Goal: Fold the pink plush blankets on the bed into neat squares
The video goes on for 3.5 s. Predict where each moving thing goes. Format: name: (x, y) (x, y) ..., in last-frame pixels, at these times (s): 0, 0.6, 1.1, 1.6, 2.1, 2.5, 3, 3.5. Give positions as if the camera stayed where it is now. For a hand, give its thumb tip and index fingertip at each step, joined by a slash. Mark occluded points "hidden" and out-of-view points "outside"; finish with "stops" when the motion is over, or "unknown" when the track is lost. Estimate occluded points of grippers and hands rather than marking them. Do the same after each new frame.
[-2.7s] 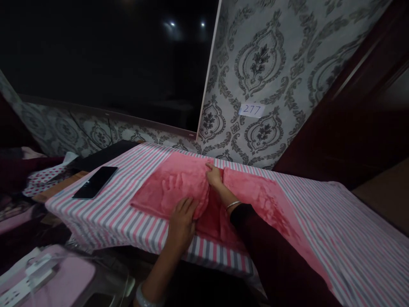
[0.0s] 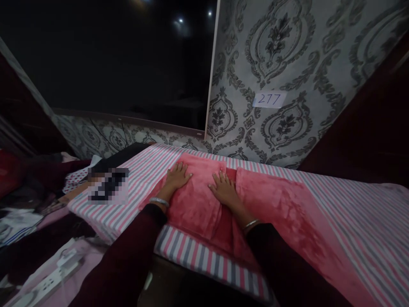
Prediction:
left hand: (191, 173)/(186, 165) (197, 166)/(193, 158) (202, 166)/(198, 159) (191, 167)/(188, 160) (191, 168)/(188, 161) (198, 189)/(196, 177) (247, 245)/(250, 219) (250, 259)/(254, 230)
right hand: (209, 184)/(213, 174) (209, 184)/(213, 173) (208, 183)/(213, 173) (210, 169)/(214, 161) (211, 174)/(217, 167) (206, 195)/(210, 181) (321, 219)/(324, 209) (324, 232)/(320, 225)

